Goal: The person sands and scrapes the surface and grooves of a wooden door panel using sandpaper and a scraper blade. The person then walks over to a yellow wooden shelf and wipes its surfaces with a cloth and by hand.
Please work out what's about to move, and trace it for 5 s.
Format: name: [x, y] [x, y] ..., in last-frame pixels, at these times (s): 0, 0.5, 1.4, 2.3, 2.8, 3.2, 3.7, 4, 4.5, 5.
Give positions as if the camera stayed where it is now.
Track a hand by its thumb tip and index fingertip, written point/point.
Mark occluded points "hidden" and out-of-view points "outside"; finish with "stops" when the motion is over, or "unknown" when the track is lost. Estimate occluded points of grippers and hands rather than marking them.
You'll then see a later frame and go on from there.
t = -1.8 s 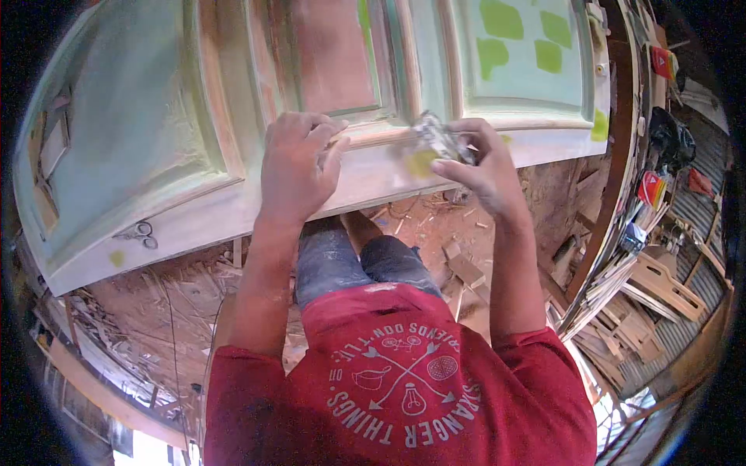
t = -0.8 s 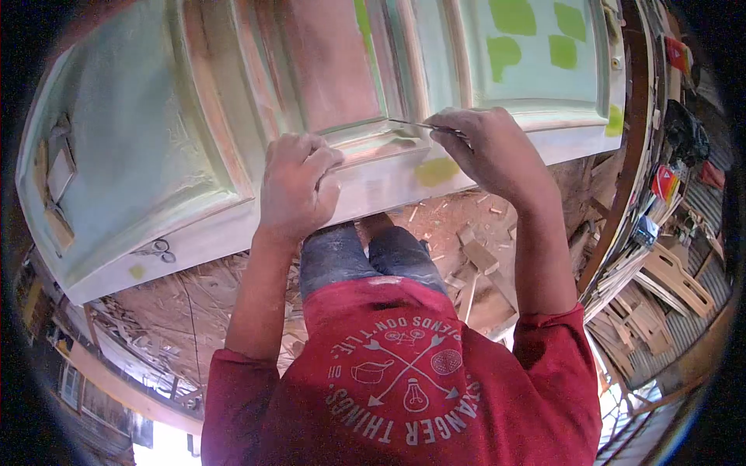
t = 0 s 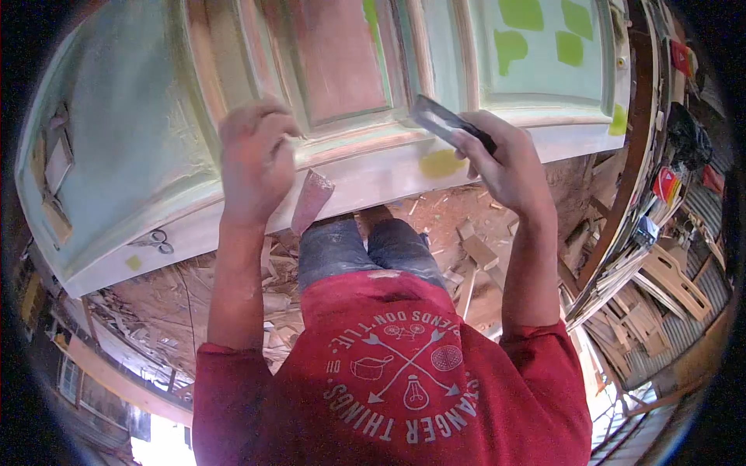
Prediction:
flat metal scraper blade: [452, 125] [372, 124] [304, 97] [317, 100] [410, 128] [368, 131] [345, 140] [342, 141] [336, 140] [336, 141]
left hand: [283, 142]/[287, 128] [251, 169]/[243, 144] [253, 175]/[249, 146] [252, 174]/[248, 148] [251, 174]/[245, 145] [246, 170]/[227, 137] [238, 160]/[214, 137] [240, 169]/[211, 137] stops
right hand: [460, 139]/[457, 134] [397, 127]/[393, 117] [294, 103]/[302, 84] [314, 99]/[315, 82] [428, 130]/[429, 122] [394, 135]/[369, 122] [369, 142]/[337, 129] [365, 140]/[334, 131] [366, 146]/[334, 134] [360, 143]/[328, 131]

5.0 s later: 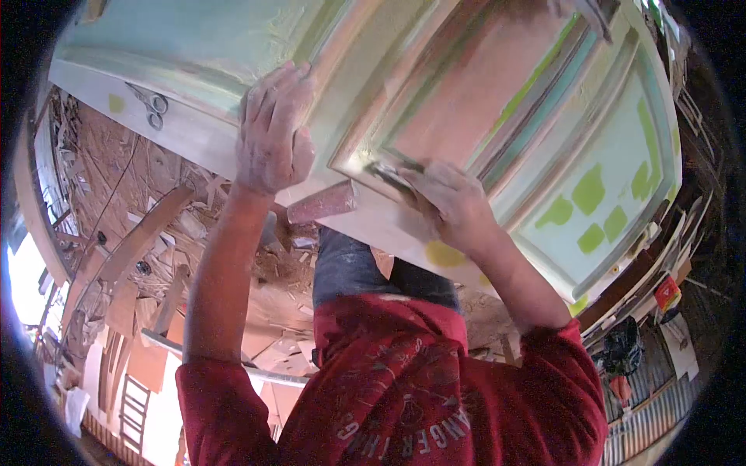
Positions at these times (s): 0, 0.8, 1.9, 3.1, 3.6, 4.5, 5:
flat metal scraper blade: [397, 182] [391, 179] [405, 163] [401, 159] [412, 157] [449, 155] [403, 145]
right hand: [413, 200]/[401, 169] [409, 198]/[398, 170] [409, 169]/[412, 166] [402, 171]/[413, 172] [414, 160]/[423, 166] [447, 166]/[458, 163] [408, 151]/[420, 126]

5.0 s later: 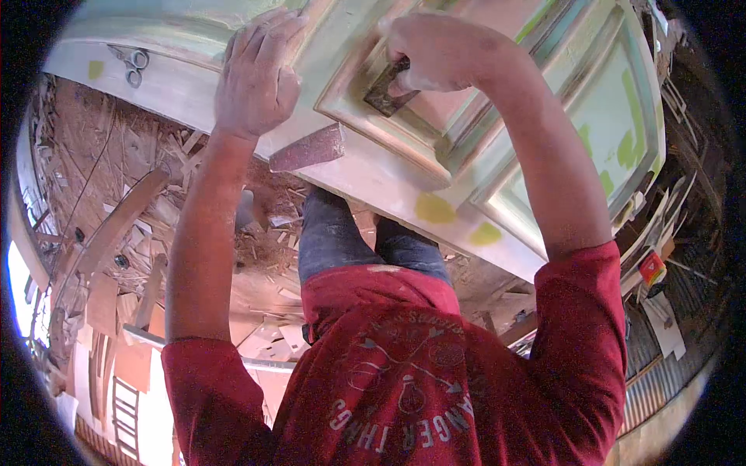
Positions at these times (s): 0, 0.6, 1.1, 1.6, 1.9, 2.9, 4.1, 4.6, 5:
flat metal scraper blade: [394, 86] [424, 98] [436, 86] [408, 134] [394, 104] [393, 130] [440, 115] [408, 128] [423, 111]
left hand: [290, 62]/[303, 15] [284, 65]/[305, 16] [289, 62]/[306, 17] [416, 154]/[415, 139] [368, 96]/[409, 92] [379, 125]/[411, 127] [431, 117]/[463, 107] [400, 113]/[425, 119] [423, 111]/[427, 100]
right hand: [399, 91]/[411, 69] [431, 106]/[440, 85] [450, 96]/[456, 93] [390, 169]/[404, 137] [486, 216]/[499, 226] [486, 213]/[489, 221] stops

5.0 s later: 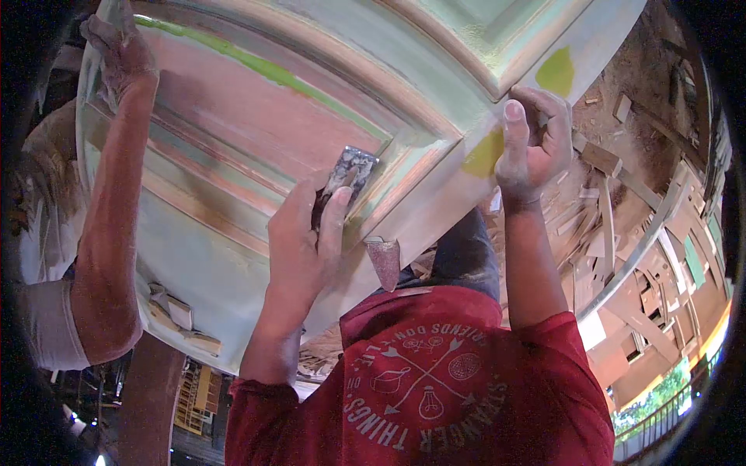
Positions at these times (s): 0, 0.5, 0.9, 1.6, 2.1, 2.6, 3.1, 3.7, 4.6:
flat metal scraper blade: [345, 186] [345, 187] [373, 167] [379, 163] [385, 156] [375, 160] [389, 154] [380, 159] [370, 160]
left hand: [343, 192]/[335, 177] [336, 197]/[327, 168] [360, 172]/[359, 136] [360, 171]/[366, 136] [370, 160]/[377, 121] [358, 167]/[362, 130] [376, 158]/[381, 121] [371, 164]/[371, 136] [353, 154]/[349, 134]
right hand: [507, 99]/[518, 92] [505, 97]/[517, 93] [503, 100]/[516, 94] [501, 102]/[516, 95] [500, 102]/[514, 92] [498, 103]/[512, 95] [489, 104]/[512, 93] [488, 102]/[508, 94] [481, 104]/[504, 94]

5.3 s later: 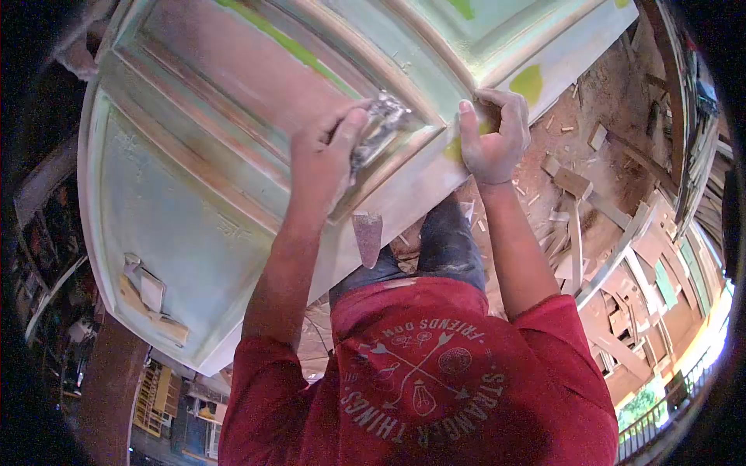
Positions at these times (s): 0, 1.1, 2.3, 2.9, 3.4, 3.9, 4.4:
flat metal scraper blade: [375, 133] [381, 134] [397, 149] [385, 157] [370, 136] [392, 141] [353, 222]
left hand: [359, 122]/[365, 115] [371, 125]/[369, 113] [390, 158]/[396, 127] [380, 165]/[380, 151] [367, 139]/[364, 124] [387, 152]/[390, 132] [355, 229]/[353, 220]

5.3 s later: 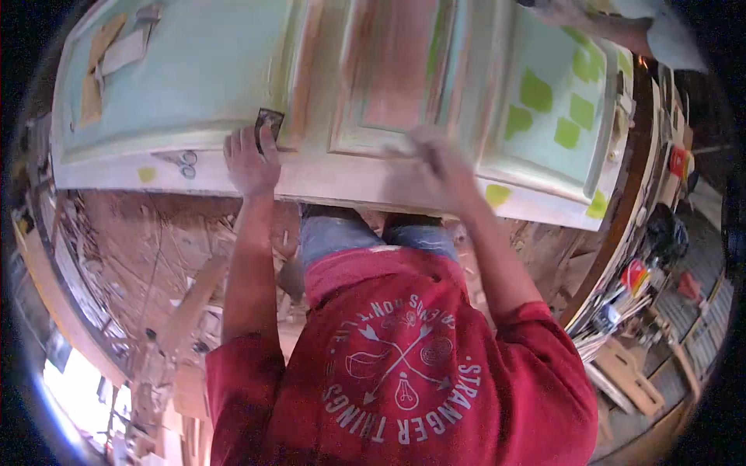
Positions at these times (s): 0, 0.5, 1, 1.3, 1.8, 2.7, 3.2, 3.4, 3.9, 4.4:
folded reddish sandpaper: [430, 157] [448, 135] [413, 145] [429, 143] [407, 143] [379, 137] [369, 136] [398, 141] [365, 135] [380, 138]
right hand: [414, 159]/[418, 137] [435, 140]/[443, 126] [406, 146]/[407, 140] [414, 137]/[413, 133] [408, 141]/[405, 135] [370, 136]/[368, 129] [366, 132]/[363, 125] [390, 141]/[389, 133] [366, 134]/[361, 124] [375, 136]/[371, 128]

